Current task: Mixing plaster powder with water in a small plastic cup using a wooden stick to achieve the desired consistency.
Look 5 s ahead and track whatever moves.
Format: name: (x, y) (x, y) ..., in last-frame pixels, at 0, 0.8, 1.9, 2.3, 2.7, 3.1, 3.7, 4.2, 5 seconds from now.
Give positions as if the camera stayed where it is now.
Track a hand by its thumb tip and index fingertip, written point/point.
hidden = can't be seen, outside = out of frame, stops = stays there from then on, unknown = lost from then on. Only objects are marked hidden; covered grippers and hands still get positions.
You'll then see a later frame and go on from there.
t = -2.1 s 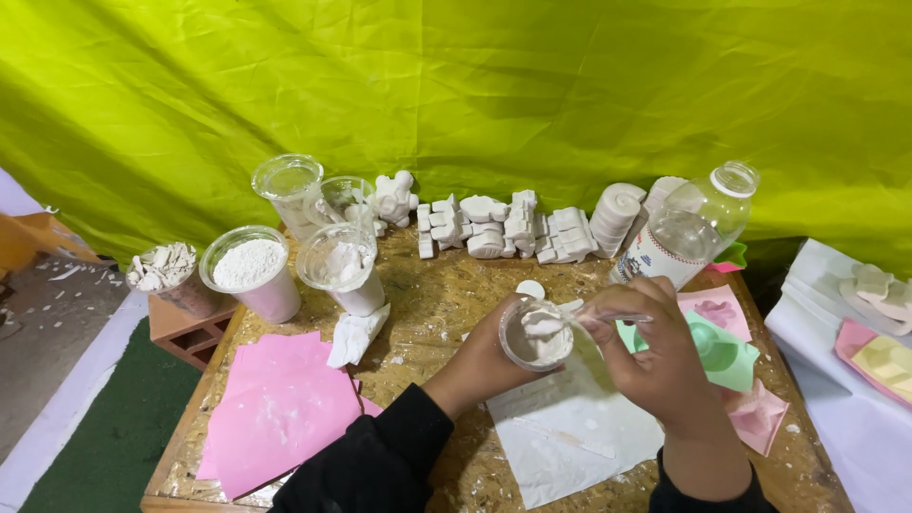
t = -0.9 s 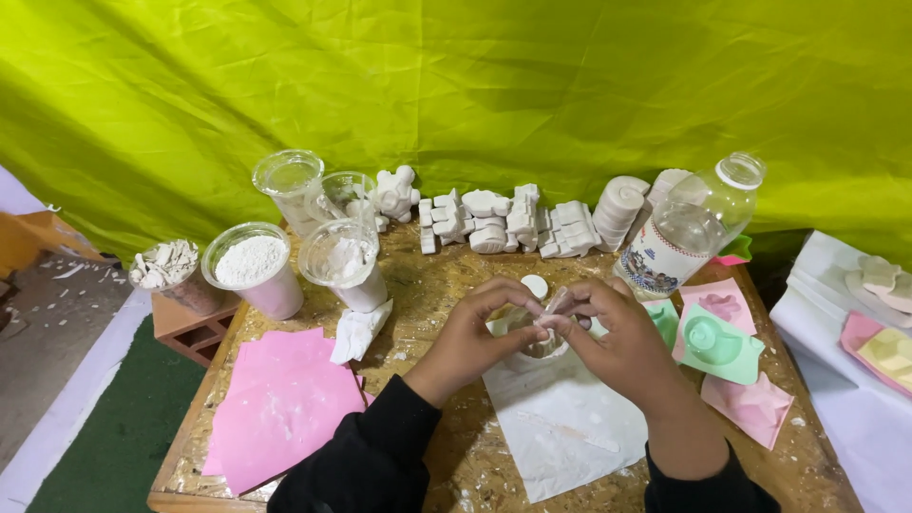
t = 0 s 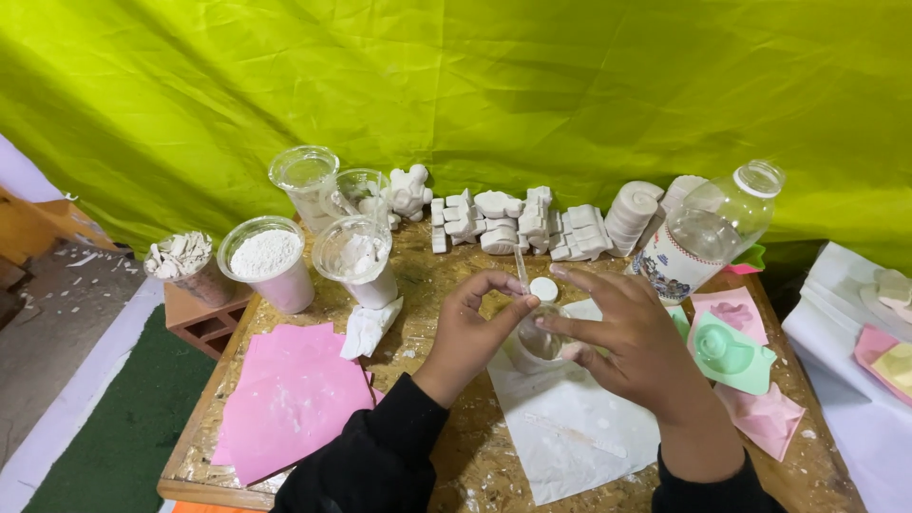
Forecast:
clear plastic spoon coated in wet plaster: (526, 285) (517, 283) (519, 295) (519, 295) (512, 293) (525, 297) (514, 295) (499, 287) (501, 287)
left hand: (538, 301)/(523, 289) (534, 297)/(515, 287) (537, 310)/(516, 312) (534, 305)/(515, 312) (526, 296)/(509, 303) (540, 310)/(521, 307) (526, 300)/(509, 301) (506, 285)/(496, 290) (508, 288)/(497, 290)
right hand: (563, 356)/(547, 331) (543, 349)/(536, 339) (591, 299)/(553, 321) (600, 288)/(544, 299) (588, 292)/(539, 291) (573, 317)/(549, 303) (591, 302)/(563, 319) (545, 357)/(540, 332) (553, 363)/(544, 360)

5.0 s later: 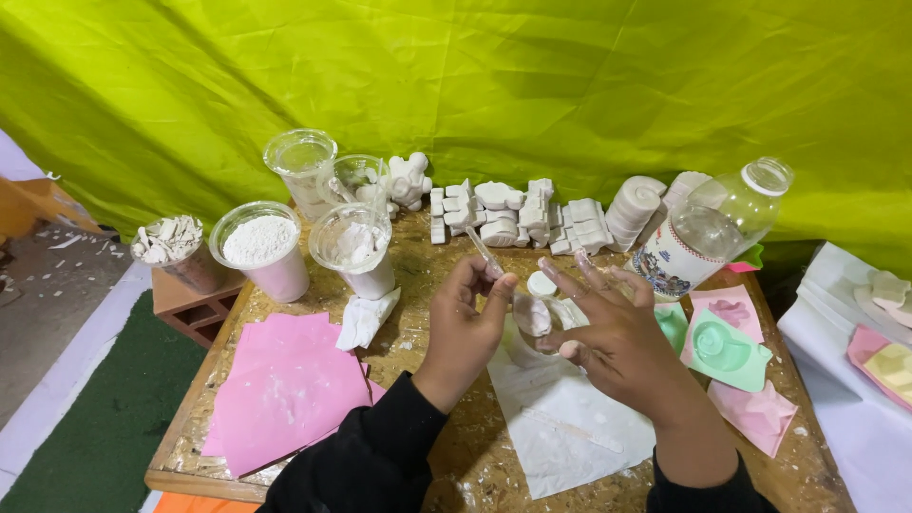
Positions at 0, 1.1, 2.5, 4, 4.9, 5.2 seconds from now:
small clear plastic mixing cup: (534, 342) (534, 342) (552, 329) stops
clear plastic spoon coated in wet plaster: (503, 279) (511, 289) hidden (579, 324) (565, 346) (581, 329)
left hand: (511, 280)/(498, 282) (528, 298)/(512, 303) (507, 281)/(507, 272) (578, 371)/(560, 300) (564, 350)/(546, 295) (570, 356)/(550, 288)
right hand: (556, 358)/(543, 354) (598, 290)/(553, 290) (531, 350)/(545, 297) (578, 334)/(579, 324) (550, 342)/(541, 339) (567, 323)/(571, 328)

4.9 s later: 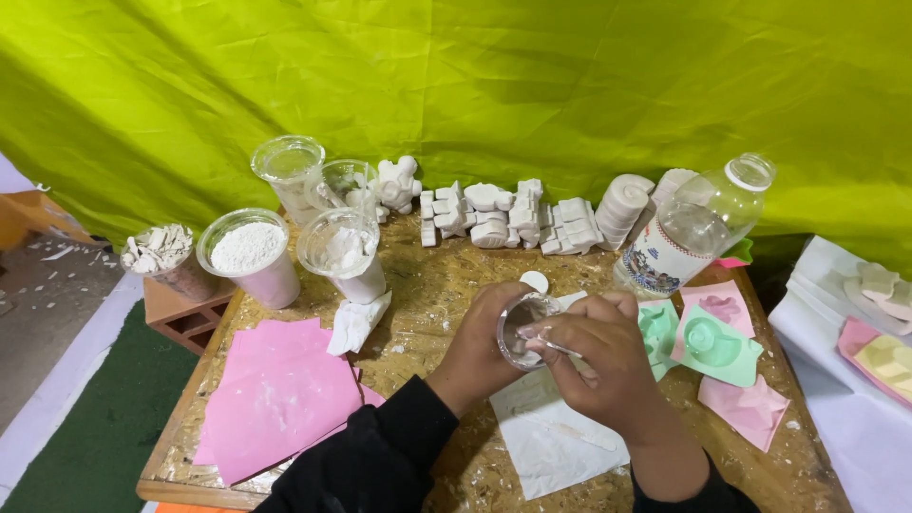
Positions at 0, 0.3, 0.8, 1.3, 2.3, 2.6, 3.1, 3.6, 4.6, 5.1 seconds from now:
clear plastic spoon coated in wet plaster: (553, 346) (569, 329) (570, 318) (567, 337) (558, 333) (551, 331) (593, 303) (565, 327) (560, 326) (572, 318)
left hand: (554, 350)/(534, 296) (560, 356)/(538, 288) (560, 353)/(538, 287) (559, 349)/(537, 282) (567, 351)/(551, 311) (557, 358)/(545, 298) (572, 361)/(556, 300) (564, 346)/(553, 310) (546, 332)/(534, 284) (547, 331)/(530, 281)
right hand: (538, 343)/(528, 339) (555, 323)/(558, 328) (562, 323)/(576, 317) (561, 321)/(552, 325) (548, 337)/(549, 331) (541, 324)/(550, 340) (599, 298)/(617, 313) (553, 323)/(555, 327) (547, 315)/(543, 320) (565, 319)/(584, 325)

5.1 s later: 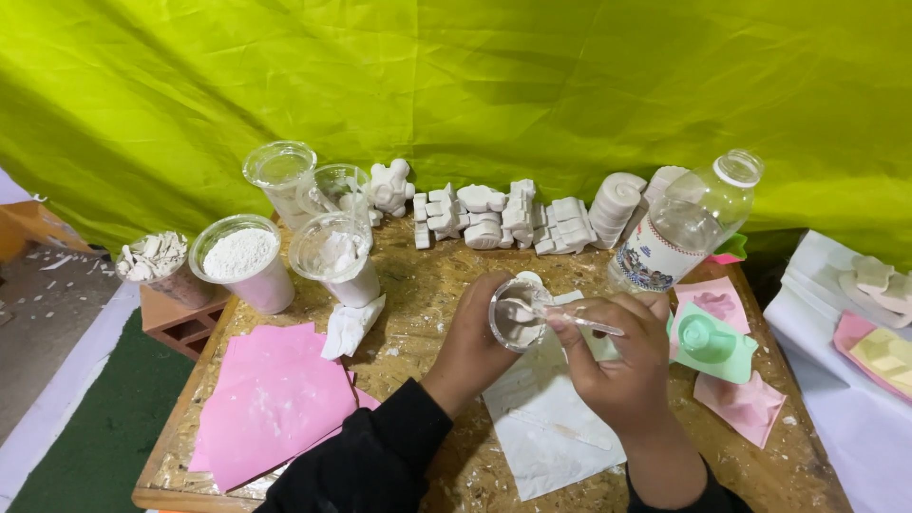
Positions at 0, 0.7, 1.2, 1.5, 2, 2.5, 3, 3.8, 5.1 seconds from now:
small clear plastic mixing cup: (520, 315) (522, 334) (525, 332) (524, 327) (526, 331) (527, 325) (522, 326) (529, 323) (520, 308)
clear plastic spoon coated in wet plaster: (561, 318) (538, 348) (541, 354) (558, 333) (551, 350) (547, 333) (554, 339) (578, 306) (571, 299)
left hand: (539, 331)/(521, 282) (545, 353)/(535, 301) (546, 353)/(535, 297) (552, 346)/(538, 302) (548, 349)/(536, 301) (549, 330)/(540, 300) (544, 328)/(536, 302) (549, 337)/(530, 294) (551, 338)/(517, 284)
right hand: (554, 319)/(573, 325) (558, 336)/(533, 337) (540, 349)/(546, 359) (549, 326)/(551, 331) (536, 345)/(535, 354) (531, 323)/(539, 335) (552, 322)/(538, 327) (585, 300)/(601, 302) (597, 290)/(610, 289)

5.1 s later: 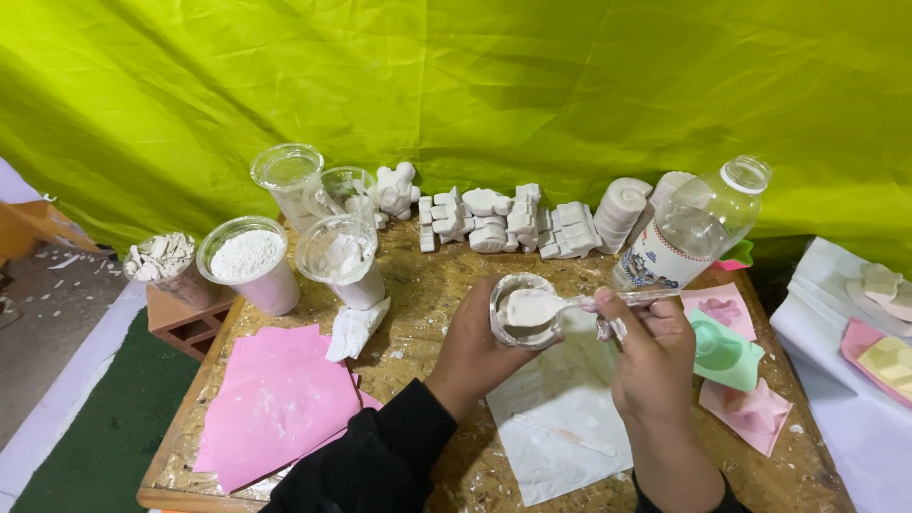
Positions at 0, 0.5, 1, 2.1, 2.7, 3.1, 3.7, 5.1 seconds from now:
small clear plastic mixing cup: (526, 312) (520, 314) (524, 336) (510, 297) (510, 285) (483, 281) (490, 280) (524, 316)
clear plastic spoon coated in wet plaster: (577, 304) (594, 302) (550, 351) (548, 291) (551, 280) (541, 281) (526, 283) (534, 324)
clear plastic powder spoon: (358, 237) (358, 237) (358, 237) (358, 237) (373, 240) (465, 225) (541, 289) (364, 236)
left hand: (557, 342)/(524, 288) (558, 345)/(525, 294) (550, 343)/(534, 303) (542, 326)/(509, 283) (527, 311)/(494, 277) (519, 300)/(488, 270) (518, 299)/(484, 257) (551, 332)/(539, 294)
right hand: (604, 295)/(617, 294) (625, 307)/(644, 310) (546, 339)/(535, 334) (332, 234)/(353, 177) (354, 205)/(358, 169) (480, 197)/(502, 170) (551, 311)/(565, 291) (548, 338)/(530, 320)

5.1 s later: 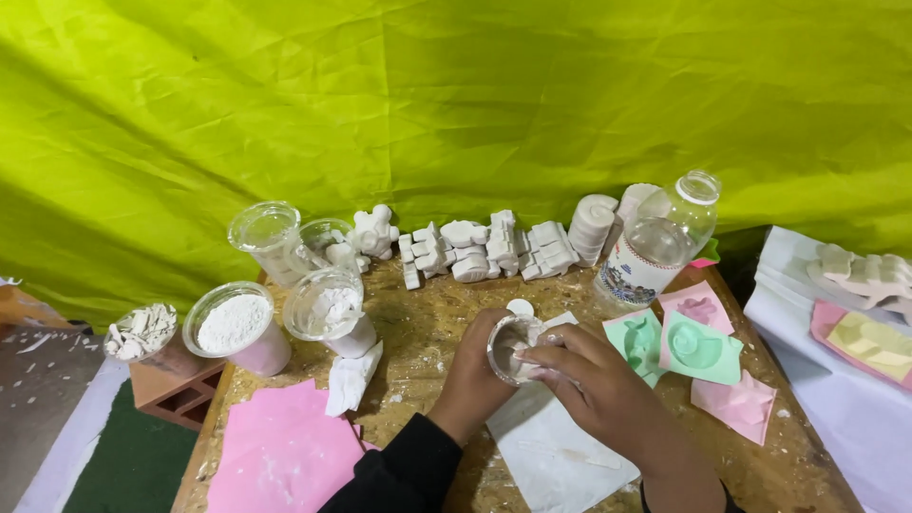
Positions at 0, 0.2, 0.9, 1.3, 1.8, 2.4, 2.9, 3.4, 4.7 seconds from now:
small clear plastic mixing cup: (514, 351) (518, 355) (527, 361) (529, 361) (525, 356) (527, 363) (529, 364) (525, 358) (518, 345)
clear plastic spoon coated in wet plaster: (524, 361) (529, 362) (532, 375) (532, 364) (552, 353) (549, 369) (568, 356) (551, 372) (555, 348)
left hand: (542, 363)/(525, 327) (543, 362)/(527, 330) (552, 375)/(539, 342) (552, 372)/(541, 353) (551, 372)/(536, 343) (551, 380)/(541, 343) (551, 373)/(534, 339) (550, 372)/(532, 336) (554, 375)/(530, 331)
right hand: (540, 374)/(520, 357) (557, 375)/(539, 363) (551, 383)/(530, 375) (557, 375)/(530, 376) (558, 358)/(550, 357) (568, 365)/(547, 366) (566, 359)/(563, 353) (548, 378)/(538, 375) (660, 322)/(669, 299)

